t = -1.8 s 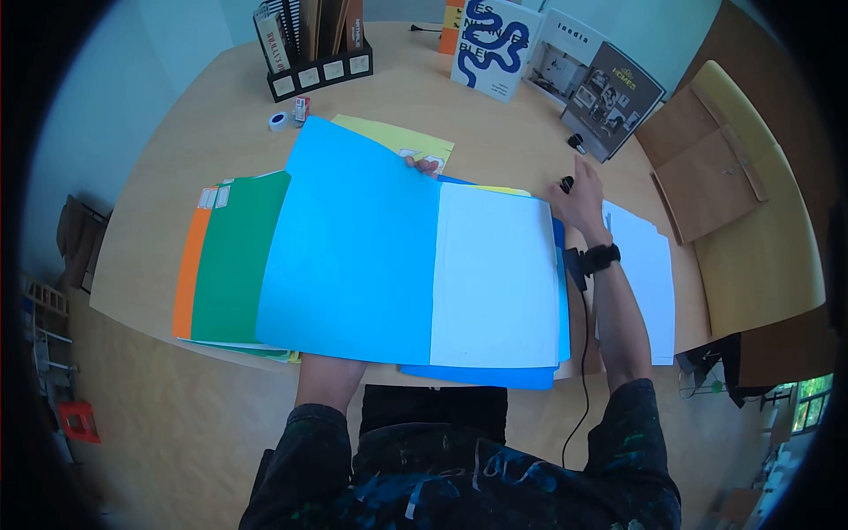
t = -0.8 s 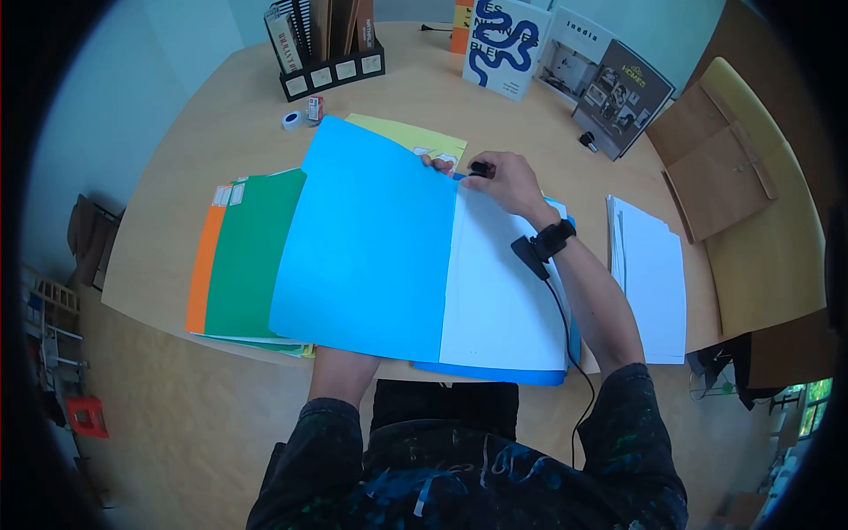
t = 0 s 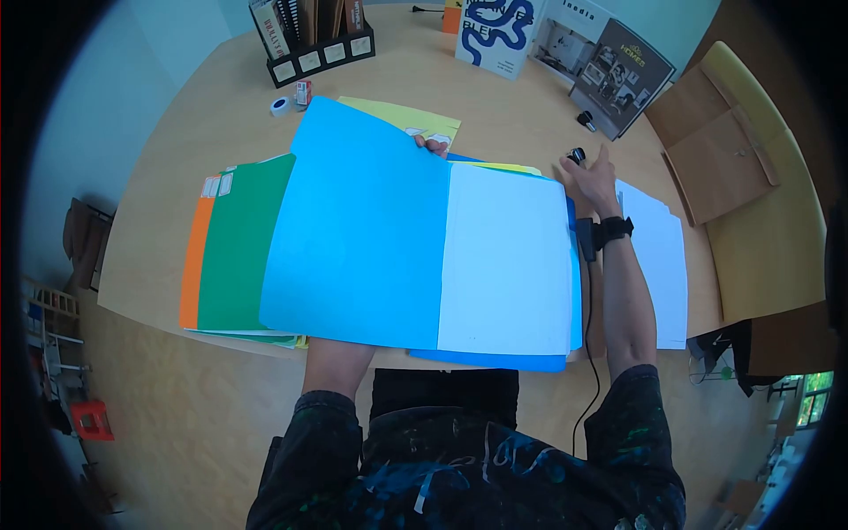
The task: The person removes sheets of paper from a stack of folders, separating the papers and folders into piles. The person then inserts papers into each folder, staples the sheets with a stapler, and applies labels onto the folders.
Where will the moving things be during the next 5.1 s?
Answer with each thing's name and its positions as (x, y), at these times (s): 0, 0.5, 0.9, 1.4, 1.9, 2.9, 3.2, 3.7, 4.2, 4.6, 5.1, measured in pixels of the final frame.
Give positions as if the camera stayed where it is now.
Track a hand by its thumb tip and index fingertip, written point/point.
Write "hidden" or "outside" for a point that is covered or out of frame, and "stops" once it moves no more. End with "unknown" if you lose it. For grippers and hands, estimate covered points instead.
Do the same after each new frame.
blue file folder: (419, 242) (410, 240) (412, 239) (519, 252) (514, 260) (524, 260) (511, 264) (481, 250) (476, 247) (475, 260) (496, 241)
left hand: (394, 140)/(416, 146) (405, 137)/(420, 145) (436, 134)/(445, 140) (480, 163)/(474, 143) (462, 159)/(456, 131) (465, 167)/(464, 142) (475, 184)/(467, 168) (449, 170)/(446, 161) (444, 154)/(445, 152) (472, 183)/(471, 177) (467, 183)/(466, 171)
right hand: (574, 157)/(599, 150) (524, 228)/(519, 199) (520, 242)/(514, 203) (528, 225)/(528, 198) (542, 224)/(540, 202) (562, 231)/(557, 217) (557, 211)/(550, 201) (480, 134)/(480, 131) (461, 148)/(462, 131) (464, 165)/(470, 159) (574, 163)/(561, 169)

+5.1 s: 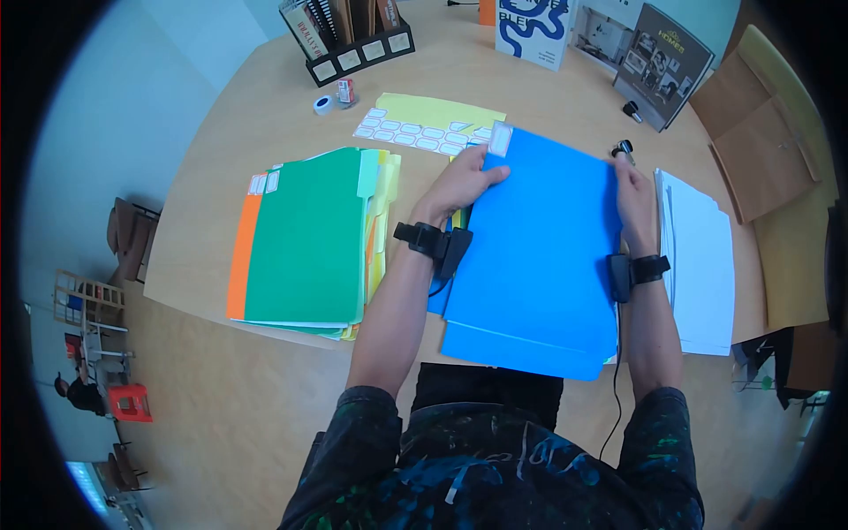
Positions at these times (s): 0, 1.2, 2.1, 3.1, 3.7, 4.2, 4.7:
blue file folder: (541, 238) (284, 247) stops
blue file folder: (519, 355) (535, 268) (531, 270) (532, 270) (482, 254) stops
left hand: (513, 178)/(512, 165) (452, 134)/(434, 113) (512, 166)/(507, 158) (519, 169)/(515, 163) (436, 130)/(453, 131) (409, 140)/(430, 144) (400, 148)/(420, 150)
right hand: (620, 156)/(608, 163) (596, 180)/(598, 179) (602, 185)/(594, 192) (593, 184)/(592, 179) (618, 174)/(622, 168) (673, 206)/(678, 212) (678, 203)/(684, 213)

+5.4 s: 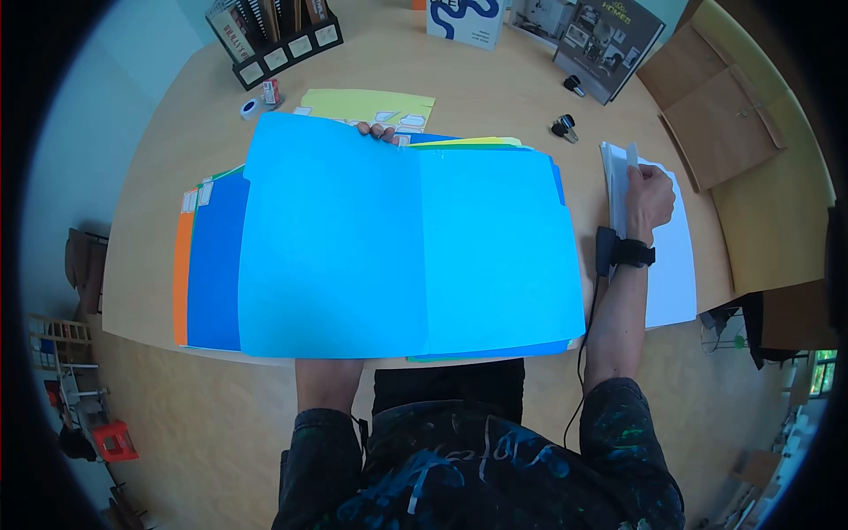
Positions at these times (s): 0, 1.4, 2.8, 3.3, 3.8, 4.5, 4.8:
small black stapler: (564, 127) (564, 127) (566, 123) (456, 131) (553, 123) stops
blue file folder: hidden hidden hidden (401, 243) (399, 244) (397, 242) (511, 247)
white paper sheets: (661, 235) (474, 260) (502, 249) (502, 249) (502, 249) (500, 249) hidden
right hand: (636, 167)/(639, 172) (490, 262)/(475, 193) (554, 126)/(572, 109) (452, 146)/(456, 125) (539, 128)/(550, 124) (510, 204)/(526, 182) (544, 165)/(541, 161)

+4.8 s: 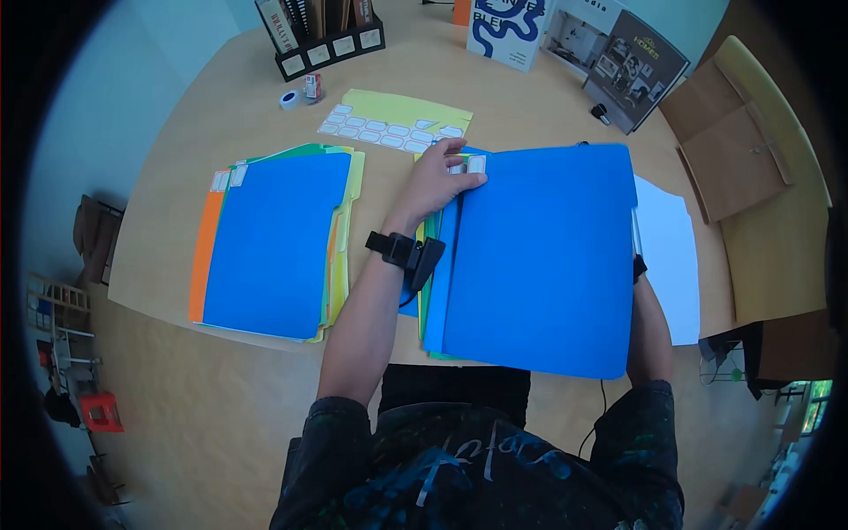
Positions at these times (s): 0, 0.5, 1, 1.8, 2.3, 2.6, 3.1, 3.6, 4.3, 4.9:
blue file folder: (537, 258) (512, 260) (510, 263) (347, 176) (283, 237) (243, 242) stops
blue file folder: hidden hidden hidden (508, 262) (498, 259) (505, 256) (515, 269) (435, 262) stops
white paper sheets: hidden hidden hidden hidden hidden hidden hidden (667, 264) (669, 264) (673, 245)
left hand: (486, 168)/(465, 139) (458, 180)/(451, 167) (458, 176)/(451, 169) (270, 108)/(262, 87) (248, 164)/(232, 154) (460, 142)/(449, 126) (484, 161)/(482, 168) (413, 130)/(422, 151) (408, 135)/(428, 147) (404, 139)/(418, 150)
right hand: (571, 186)/(567, 182) (606, 120)/(604, 120) (461, 143)/(455, 125) (576, 152)/(575, 151) (558, 195)/(578, 176) (573, 184)/(568, 181) (598, 170)/(581, 176) (627, 194)/(643, 198) (637, 193)/(643, 197) (652, 183)/(655, 188)

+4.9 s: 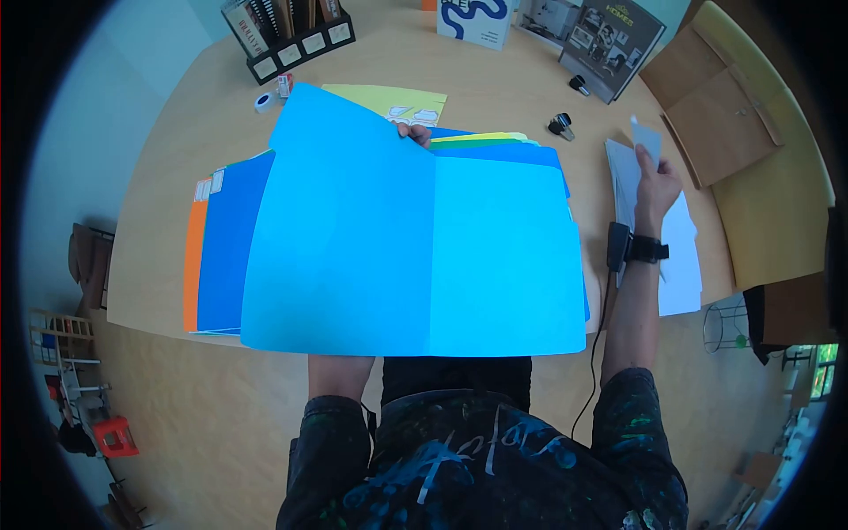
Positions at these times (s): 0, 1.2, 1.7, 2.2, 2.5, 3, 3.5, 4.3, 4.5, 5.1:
small black stapler: (560, 126) (560, 126) (560, 126) (535, 107) (457, 144) (570, 125) stops
blue file folder: (424, 245) (402, 241) (407, 242) (408, 243) (409, 240) (411, 242) (414, 237) (505, 252) (505, 253) (502, 241)
white paper sheets: (665, 212) (491, 254) (496, 258) (496, 258) (496, 258) (496, 258) (503, 259) hidden hidden hidden
left hand: (378, 128)/(393, 136) (369, 138)/(388, 141) (376, 134)/(395, 137) (376, 127)/(394, 134) (379, 122)/(398, 135) (385, 127)/(396, 135) (411, 117)/(426, 126) (457, 171)/(445, 151) (454, 163)/(443, 149) (463, 150)/(458, 149)
right hand: (637, 150)/(640, 155) (485, 308)/(480, 236) (544, 141)/(555, 115) (523, 115)/(532, 108) (454, 158)/(452, 133) (559, 127)/(578, 116) (514, 240)/(503, 190) (540, 97)/(533, 85) (455, 128)/(440, 118) (464, 134)/(470, 127)

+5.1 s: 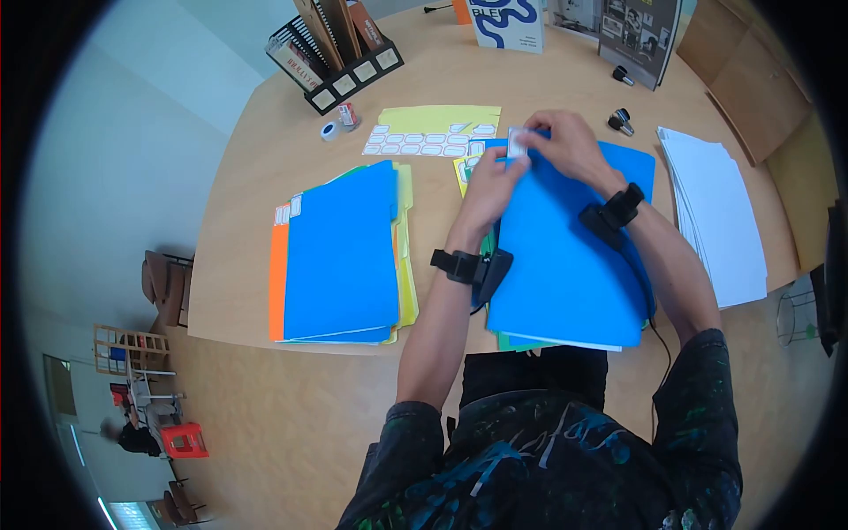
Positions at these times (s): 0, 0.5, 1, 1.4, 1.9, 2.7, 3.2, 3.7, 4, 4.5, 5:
small black stapler: (620, 122) (620, 122) (620, 122) (620, 122) (620, 122) (620, 122) (620, 122) (620, 122) (619, 117) (544, 133) (600, 109)
blue file folder: (570, 241) (314, 241) (307, 265) stops
blue file folder: (574, 153) (574, 153) (564, 242) (574, 252) (487, 256) (471, 253) (479, 253) (482, 252) stops
white paper sheets: hidden hidden hidden (725, 211) (724, 213) (551, 232) (567, 256) stops
left hand: (522, 157)/(518, 157) (253, 210)/(242, 191) (344, 161)/(334, 152) (531, 159)/(524, 154) (475, 138)/(475, 142) (433, 162)/(443, 168) (431, 172)/(440, 178) (441, 167)/(450, 174) (454, 150)/(463, 158) stops
right hand: (521, 142)/(525, 134) (582, 173)/(585, 147) (584, 182)/(589, 141) (617, 137)/(615, 140) (679, 165)/(691, 173) (597, 296)/(583, 274) (562, 299)/(538, 237) (565, 252)/(548, 199) (609, 117)/(624, 106) (540, 148)/(541, 127) (585, 119)/(596, 111)

